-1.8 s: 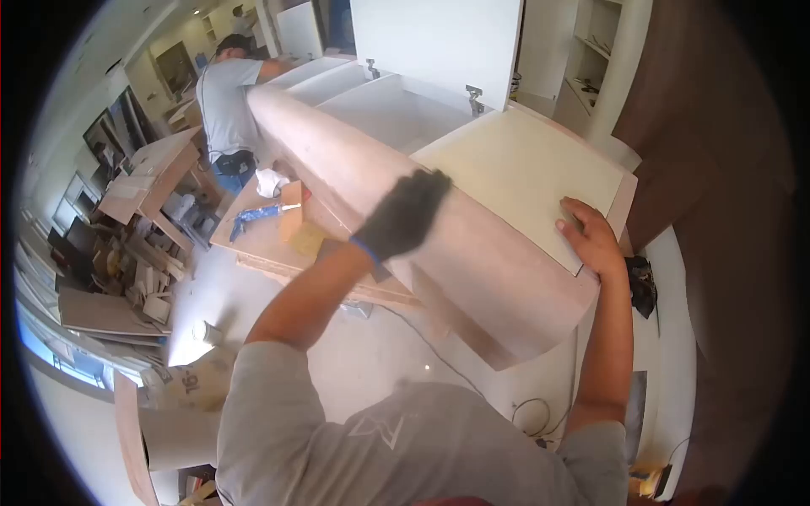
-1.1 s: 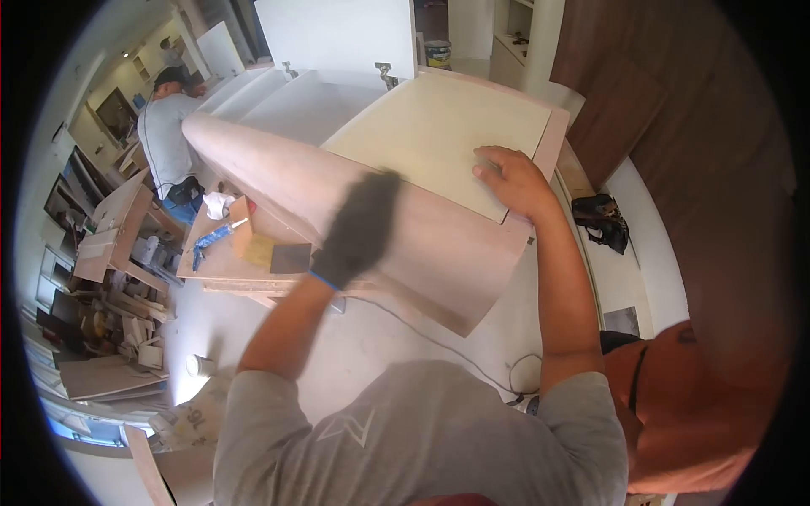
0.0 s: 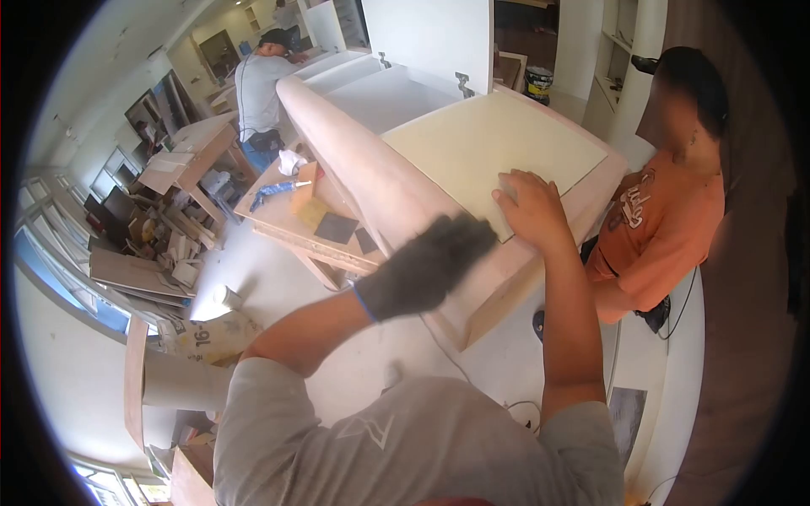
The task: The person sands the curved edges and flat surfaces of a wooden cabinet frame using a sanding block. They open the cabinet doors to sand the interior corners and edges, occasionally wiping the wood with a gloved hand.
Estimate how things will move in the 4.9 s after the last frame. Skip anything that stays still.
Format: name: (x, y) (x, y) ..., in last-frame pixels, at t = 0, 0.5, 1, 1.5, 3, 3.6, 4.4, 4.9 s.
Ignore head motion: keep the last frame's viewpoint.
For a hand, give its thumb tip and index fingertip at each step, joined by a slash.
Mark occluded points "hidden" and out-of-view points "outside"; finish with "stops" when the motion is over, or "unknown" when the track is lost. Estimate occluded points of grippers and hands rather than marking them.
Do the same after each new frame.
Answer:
black sanding block: (480, 234) (403, 172) (381, 157) (389, 153) (472, 227) (478, 239) (466, 235) (452, 258)
left hand: (446, 262)/(488, 235) (390, 198)/(411, 172) (366, 184)/(388, 155) (371, 167)/(387, 146) (446, 257)/(481, 229) (449, 273)/(493, 237) (448, 278)/(477, 233) (440, 302)/(465, 255)
right hand: (499, 194)/(505, 179) (500, 194)/(506, 178) (505, 193)/(511, 175) (521, 187)/(527, 175) (498, 193)/(504, 181) (494, 193)/(503, 185) (492, 198)/(502, 182) (495, 197)/(508, 178)

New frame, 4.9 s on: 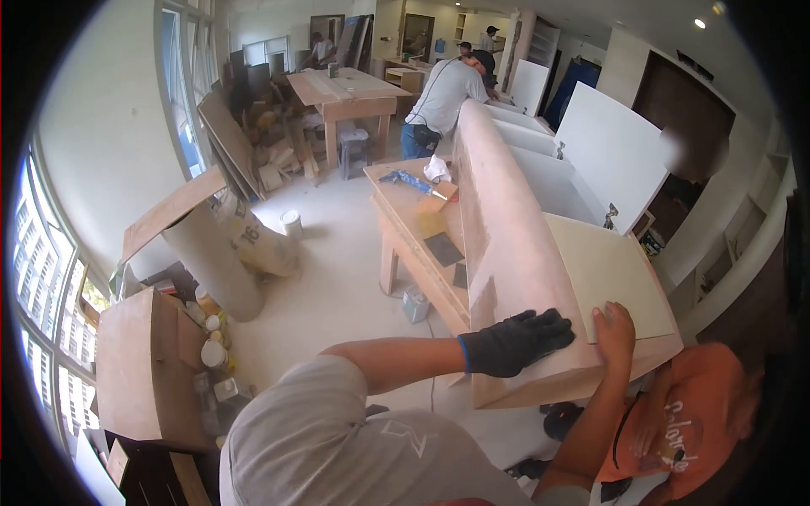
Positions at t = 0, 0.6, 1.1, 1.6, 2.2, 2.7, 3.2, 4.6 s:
black sanding block: (557, 331) (427, 346) (396, 317) (388, 282) (401, 285) (569, 331) (567, 284) (537, 208)
left hand: (526, 356)/(567, 335) (389, 334)/(434, 348) (358, 312)/(403, 317) (355, 286)/(398, 281) (368, 293)/(408, 282) (530, 336)/(574, 334) (537, 295)/(572, 287) (520, 214)/(542, 212)

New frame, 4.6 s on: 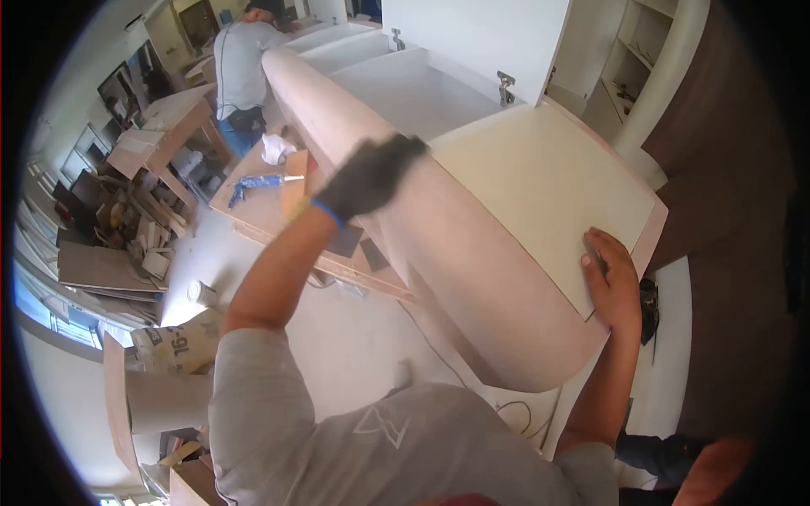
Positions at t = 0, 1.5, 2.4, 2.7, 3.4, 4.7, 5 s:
black sanding block: (410, 149) (555, 298) (550, 321) (502, 252) (493, 267) stops
white hinged cabinet door: (548, 190) (548, 190) (548, 190) (568, 181) (532, 161) (638, 95) (669, 169)
left hand: (393, 172)/(421, 150) (515, 335)/(562, 298) (519, 361)/(564, 327) (480, 294)/(516, 252) (485, 290)/(510, 273) (483, 291)/(504, 282) (476, 287)/(506, 277)
right hand: (586, 262)/(589, 241) (582, 257)/(579, 242) (567, 269)/(575, 250) (457, 175)/(460, 146) (452, 131)/(449, 107) (622, 21)/outside (567, 124)/(571, 103)

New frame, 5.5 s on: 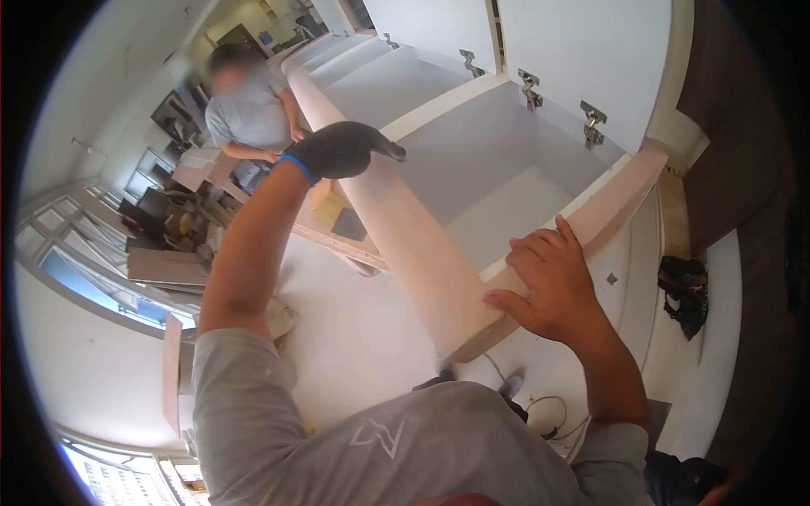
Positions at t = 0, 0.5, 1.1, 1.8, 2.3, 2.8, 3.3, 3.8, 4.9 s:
black sanding block: (392, 152) (417, 196) (418, 198) (445, 232) (385, 156) (383, 169) (411, 196) (366, 153) (375, 162)
left hand: (355, 157)/(395, 156) (389, 192)/(419, 203) (392, 200)/(424, 207) (413, 233)/(446, 243) (356, 161)/(384, 161) (351, 202)/(394, 168) (387, 224)/(422, 196) (350, 184)/(381, 151) (357, 180)/(384, 162)

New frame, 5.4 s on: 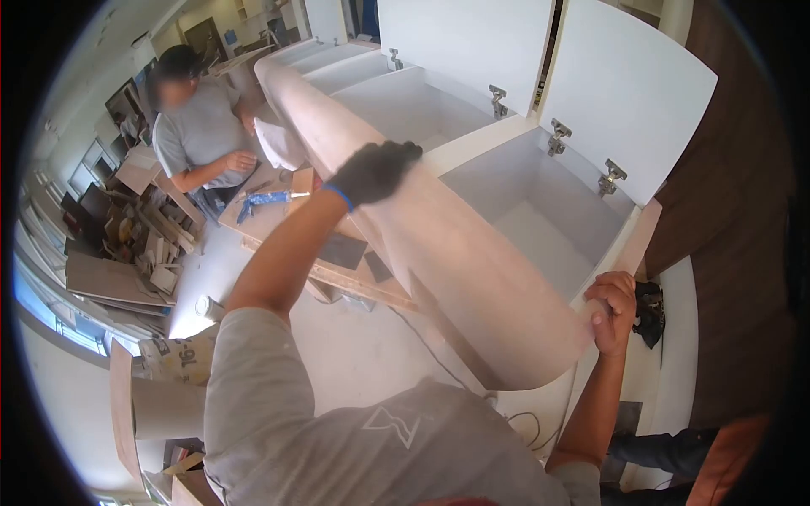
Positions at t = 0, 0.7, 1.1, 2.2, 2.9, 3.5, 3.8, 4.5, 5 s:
black sanding block: (408, 154) (492, 231) (527, 261) (542, 275) (489, 240) (448, 247) (455, 271) (498, 312) (555, 267)
left hand: (395, 176)/(427, 159) (479, 273)/(508, 236) (509, 296)/(530, 252) (538, 311)/(551, 272) (490, 255)/(485, 223) (457, 260)/(442, 228) (468, 291)/(441, 267) (509, 336)/(498, 308) (590, 275)/(569, 255)
right hand: (588, 314)/(594, 295) (586, 315)/(592, 293) (586, 312)/(591, 294) (601, 297)/(595, 297) (557, 310)/(552, 304) (537, 325)/(524, 314) (544, 326)/(525, 323) (527, 291)/(509, 291) (554, 252)/(536, 285)

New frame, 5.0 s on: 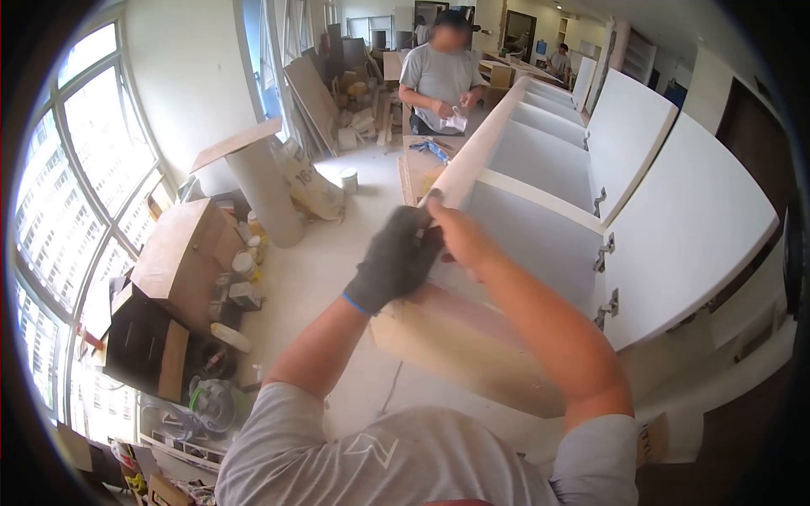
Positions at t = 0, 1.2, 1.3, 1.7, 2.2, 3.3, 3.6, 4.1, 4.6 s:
black sanding block: (427, 209) (454, 240) (450, 246) (441, 257) (431, 244) (433, 272) (435, 263) (428, 273) (432, 265)
left hand: (443, 244)/(441, 213) (383, 260)/(385, 236) (384, 265)/(385, 238) (385, 268)/(384, 242) (400, 241)/(409, 217) (422, 248)/(429, 263) (426, 247)/(432, 264) (414, 249)/(422, 270) (421, 245)/(432, 264)
right hand: (432, 199)/(423, 231) (450, 222)/(454, 205) (445, 226)/(453, 212) (435, 233)/(457, 222) (414, 281)/(428, 258) (487, 288)/(490, 304) stops

